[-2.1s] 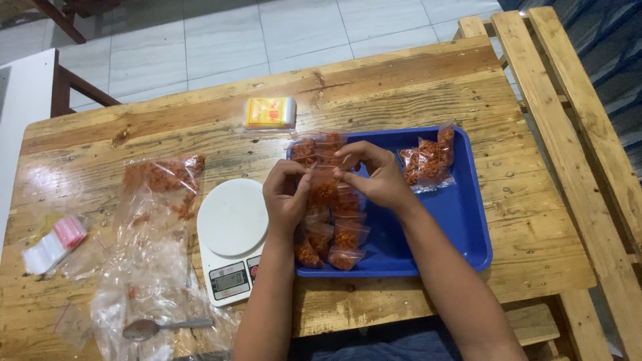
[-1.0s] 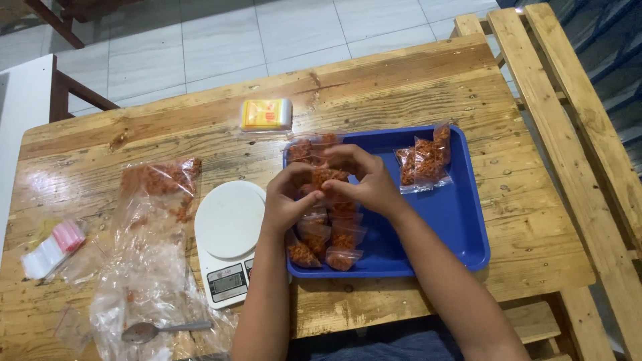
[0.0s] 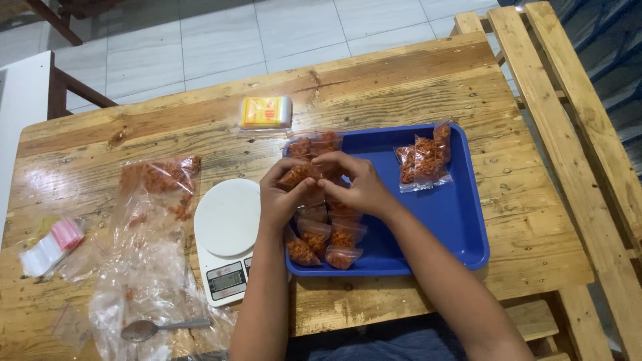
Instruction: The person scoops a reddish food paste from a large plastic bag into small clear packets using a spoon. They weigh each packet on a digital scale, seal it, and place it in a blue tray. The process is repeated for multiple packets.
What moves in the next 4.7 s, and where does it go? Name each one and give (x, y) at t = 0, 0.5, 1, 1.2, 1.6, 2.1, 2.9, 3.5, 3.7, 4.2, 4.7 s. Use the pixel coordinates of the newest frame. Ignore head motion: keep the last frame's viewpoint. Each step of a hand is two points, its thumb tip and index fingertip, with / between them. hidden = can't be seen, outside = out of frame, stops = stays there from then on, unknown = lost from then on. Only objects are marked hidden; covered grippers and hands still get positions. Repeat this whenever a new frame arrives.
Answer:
small clear packet of red food: (304, 175) (308, 171) (310, 178) (319, 171) (322, 166) (328, 168) (399, 146) (385, 157) stops
small clear packet of red food: (340, 257) (340, 257) (340, 257) (340, 257) (340, 257) (340, 257) (340, 257) (340, 257) (340, 255) (315, 195) (314, 192)
left hand: (312, 177)/(303, 161) (299, 169)/(297, 149) (307, 177)/(300, 159) (322, 186)/(307, 158) (321, 182)/(305, 151) (319, 183)/(302, 153) (296, 168)/(305, 165) (269, 165)/(290, 165) (269, 166)/(292, 165) (298, 177)/(306, 173) (305, 174)/(302, 175)
right hand: (319, 180)/(310, 158) (319, 187)/(312, 155) (317, 183)/(314, 171) (331, 174)/(327, 162) (327, 179)/(320, 158) (320, 176)/(320, 155) (391, 148)/(393, 139) (340, 248)/(337, 234) (344, 261)/(344, 251) (324, 180)/(320, 174) (326, 177)/(322, 175)

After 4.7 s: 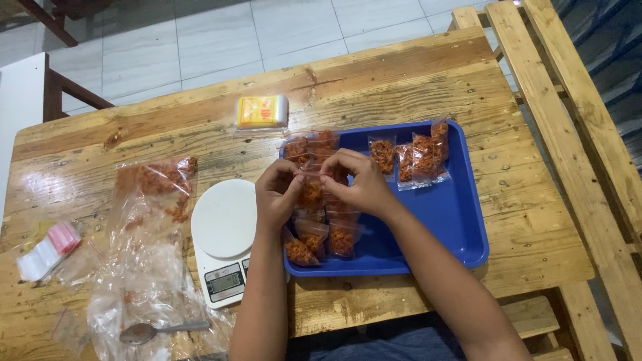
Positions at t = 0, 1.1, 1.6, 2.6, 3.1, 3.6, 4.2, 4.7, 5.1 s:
small clear packet of red food: (311, 192) (307, 186) (308, 167) (312, 176) (304, 170) (301, 179) (300, 180) (299, 178) (383, 135)
left hand: (301, 173)/(299, 175) (288, 166)/(293, 168) (311, 179)/(305, 167) (315, 179)/(309, 166) (306, 174)/(298, 166) (297, 174)/(287, 169) (317, 181)/(301, 165) (299, 175)/(291, 161) (263, 171)/(286, 157)
right hand: (323, 177)/(319, 174) (322, 165)/(319, 170) (316, 182)/(314, 156) (321, 168)/(314, 164) (318, 179)/(306, 156) (323, 193)/(304, 166) (317, 192)/(305, 171) (313, 186)/(307, 168) (395, 138)/(398, 124)

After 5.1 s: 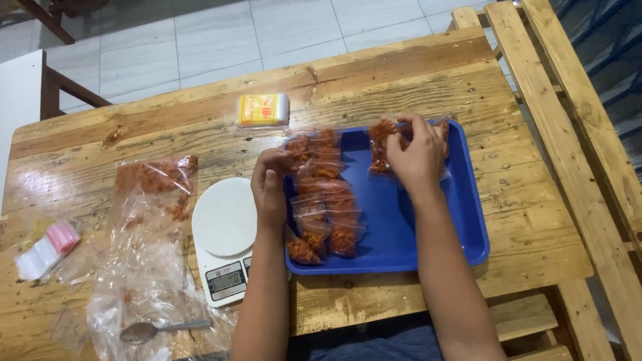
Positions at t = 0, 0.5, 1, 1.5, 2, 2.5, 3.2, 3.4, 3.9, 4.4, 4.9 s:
small clear packet of red food: (336, 190) (332, 182) (321, 170) (315, 179) (312, 179) (311, 178) (312, 179) (309, 176) (315, 172) (314, 173) (290, 173)
left hand: (265, 170)/(287, 156) (267, 169)/(289, 160) (313, 166)/(306, 152) (306, 169)/(302, 170) (308, 170)/(306, 171) (302, 168)/(304, 167) (309, 168)/(308, 168) (302, 167)/(302, 167) (301, 168)/(295, 166) (324, 185)/(313, 156) (304, 178)/(289, 160)
right hand: (396, 137)/(398, 122) (338, 172)/(339, 164) (337, 163)/(333, 161) (325, 168)/(323, 170) (319, 168)/(314, 168) (317, 170)/(317, 166) (312, 170)/(315, 172) (316, 166)/(317, 171) (313, 184)/(309, 155) (322, 169)/(315, 145) (312, 188)/(303, 163)

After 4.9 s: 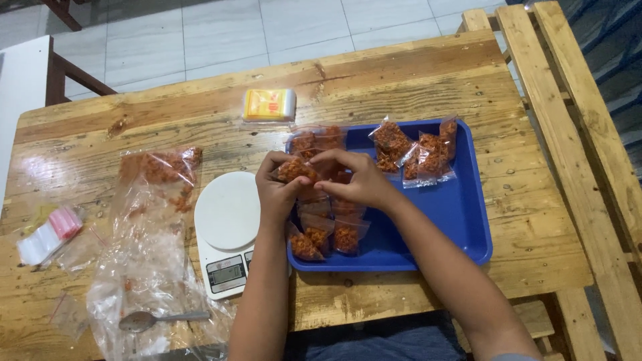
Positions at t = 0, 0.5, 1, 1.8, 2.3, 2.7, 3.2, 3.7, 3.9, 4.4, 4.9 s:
small clear packet of red food: (296, 170) (305, 166) (316, 166) (322, 168) (320, 172) (320, 174) (319, 180) (321, 171) (317, 174) (415, 147) (428, 151)
left hand: (309, 176)/(295, 158) (310, 171)/(297, 148) (316, 179)/(302, 164) (320, 177)/(301, 153) (314, 175)/(298, 154) (316, 179)/(300, 165) (314, 175)/(301, 165) (319, 174)/(303, 158) (315, 178)/(298, 160) (284, 164)/(296, 156) (285, 164)/(299, 158)
right hand: (317, 186)/(309, 161) (321, 180)/(314, 151) (324, 176)/(319, 153) (326, 176)/(320, 162) (322, 182)/(319, 162) (318, 181)/(317, 164) (322, 174)/(319, 164) (319, 179)/(318, 162) (326, 180)/(321, 167) (406, 151)/(405, 146) (343, 168)/(340, 163)

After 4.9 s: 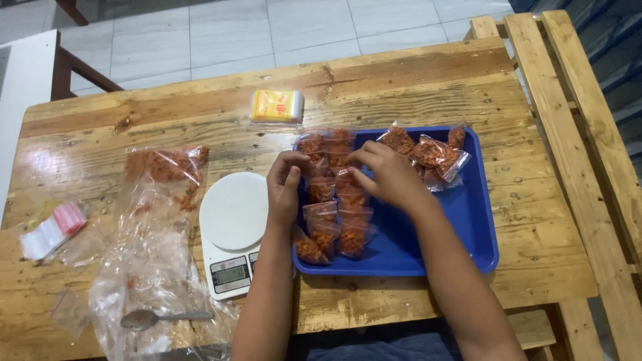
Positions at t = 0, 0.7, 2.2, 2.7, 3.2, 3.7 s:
small clear packet of red food: (347, 179) (332, 181) (328, 187) stops
left hand: (294, 165)/(307, 159) (323, 171)/(320, 169) (330, 175)/(326, 176) (314, 170)/(312, 171) (330, 175)/(327, 175) (326, 177)/(327, 177)
right hand: (352, 171)/(348, 165) (339, 170)/(339, 173) (332, 176)/(331, 178) (338, 171)/(339, 174) (329, 177)/(330, 176) (335, 178)/(335, 181)

